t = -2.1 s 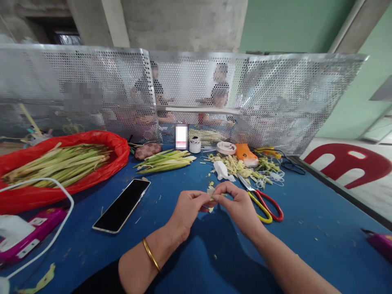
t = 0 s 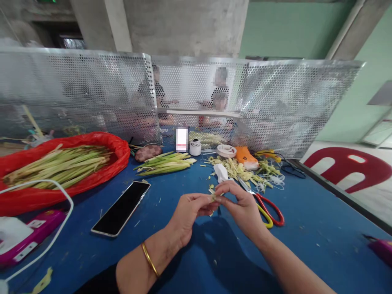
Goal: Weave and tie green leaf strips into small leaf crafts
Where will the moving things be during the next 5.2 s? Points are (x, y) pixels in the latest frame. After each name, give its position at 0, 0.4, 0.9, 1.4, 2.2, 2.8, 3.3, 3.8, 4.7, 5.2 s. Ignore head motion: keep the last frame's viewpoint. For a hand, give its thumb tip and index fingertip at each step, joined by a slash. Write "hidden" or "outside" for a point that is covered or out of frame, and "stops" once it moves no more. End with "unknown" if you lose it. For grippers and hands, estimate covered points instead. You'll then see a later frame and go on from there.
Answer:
red and yellow scissors: (261, 204) (261, 204) (261, 204) (261, 204) (256, 197) (227, 213) (226, 213) (247, 200) (264, 208) (264, 208)
small leaf piece: hidden hidden hidden (213, 199) (201, 185) (197, 180) (198, 182) (189, 180) (216, 203) (218, 204)
left hand: (215, 197)/(219, 199) (214, 197)/(218, 199) (217, 200)/(220, 202) (215, 198)/(217, 204) (199, 186)/(201, 190) (193, 183)/(197, 184) (195, 186)/(199, 185) (188, 181)/(190, 183) (217, 203)/(219, 208) (218, 203)/(220, 209)
right hand: (217, 196)/(217, 198) (215, 196)/(216, 201) (217, 196)/(218, 191) (215, 199)/(216, 195) (262, 201)/(260, 193) (215, 218)/(216, 202) (214, 213)/(215, 209) (236, 191)/(239, 184) (218, 205)/(215, 207) (221, 204)/(222, 209)

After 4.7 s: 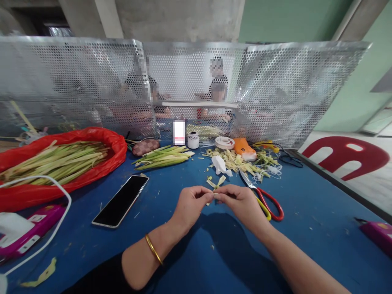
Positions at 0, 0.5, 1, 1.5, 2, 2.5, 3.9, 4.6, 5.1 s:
left hand: (214, 194)/(216, 198) (214, 194)/(217, 199) (213, 194)/(214, 195) (210, 195)/(211, 198) (215, 195)/(213, 193) (217, 189)/(214, 182) (226, 199)/(224, 188) (222, 196)/(218, 191) (217, 195)/(214, 191)
right hand: (215, 196)/(212, 198) (218, 195)/(218, 199) (223, 198)/(224, 200) (228, 182)/(230, 187) (220, 191)/(221, 195) (220, 189)/(223, 195) (224, 191)/(220, 194) (222, 195)/(216, 197) (221, 192)/(222, 188)

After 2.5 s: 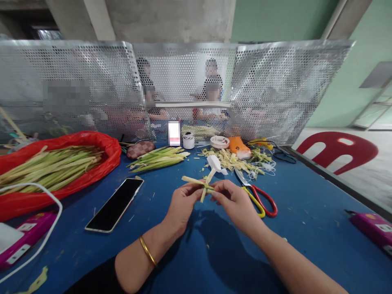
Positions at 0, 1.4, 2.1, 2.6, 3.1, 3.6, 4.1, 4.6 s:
woven leaf craft: (206, 185) (210, 191) (208, 192) (206, 193) (208, 196) (209, 202) (206, 208) (210, 203)
left hand: (210, 189)/(208, 182) (218, 198)/(217, 188) (214, 195)/(211, 190) (210, 195)/(207, 191) (216, 196)/(214, 193) (212, 198)/(207, 196) (212, 203)/(209, 202) (219, 205)/(212, 204)
right hand: (213, 189)/(217, 195) (217, 191)/(213, 194) (215, 195)/(209, 197) (214, 191)/(215, 187) (217, 193)/(217, 197) (214, 193)/(211, 190) (215, 197)/(211, 203) (214, 197)/(214, 198)

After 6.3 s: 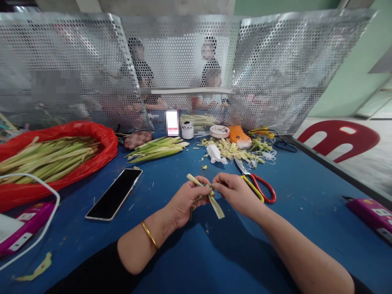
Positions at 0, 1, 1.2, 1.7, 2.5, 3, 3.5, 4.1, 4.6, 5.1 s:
woven leaf craft: (209, 191) (206, 192) (206, 194) (197, 187) (198, 186) (203, 185) (241, 161) (208, 163) (200, 181) (199, 179)
white string: (268, 156) (268, 156) (268, 156) (268, 156) (262, 156) (270, 156) (264, 151) (247, 164) (217, 178) (218, 175)
left hand: (214, 191)/(208, 186) (215, 190)/(211, 190) (215, 190)/(213, 191) (205, 180)/(202, 180) (202, 180)/(202, 180) (210, 180)/(208, 180) (257, 161)/(252, 161) (211, 159)/(213, 158) (202, 175)/(204, 176) (202, 174)/(203, 175)
right hand: (213, 184)/(216, 191) (210, 183)/(214, 190) (209, 183)/(215, 190) (250, 158)/(248, 161) (264, 153)/(264, 157) (277, 139)/(278, 144) (260, 145)/(262, 149) (251, 161)/(254, 164) (229, 168)/(225, 168) (226, 169)/(227, 173)

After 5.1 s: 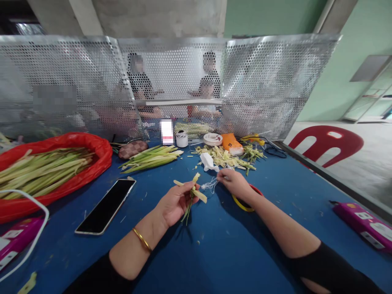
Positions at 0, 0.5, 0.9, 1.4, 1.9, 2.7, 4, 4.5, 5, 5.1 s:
woven leaf craft: (192, 189) (182, 184) (202, 201) (179, 179) (182, 185) (186, 187) (185, 186) (179, 181) (170, 174) (169, 174)
red and yellow scissors: (244, 198) (244, 198) (244, 198) (244, 198) (244, 198) (269, 206) (240, 199) (227, 232) (222, 224) (223, 231)
white string: (209, 185) (216, 184) (221, 203) (200, 181) (212, 181) (213, 181) (209, 183) (205, 185) (195, 187) (195, 187)
left hand: (194, 183)/(195, 184) (189, 178)/(188, 176) (208, 197)/(205, 196) (180, 173)/(181, 172) (184, 180)/(185, 178) (187, 182)/(189, 180) (188, 181)/(187, 179) (181, 176)/(185, 172) (171, 170)/(174, 166) (170, 169)/(173, 166)
right hand: (219, 178)/(220, 182) (224, 167)/(229, 173) (208, 185)/(211, 190) (224, 172)/(225, 178) (234, 175)/(234, 171) (260, 212)/(256, 201) (237, 181)/(232, 190) (238, 197)/(209, 214) (236, 197)/(210, 210) (237, 199)/(207, 212)

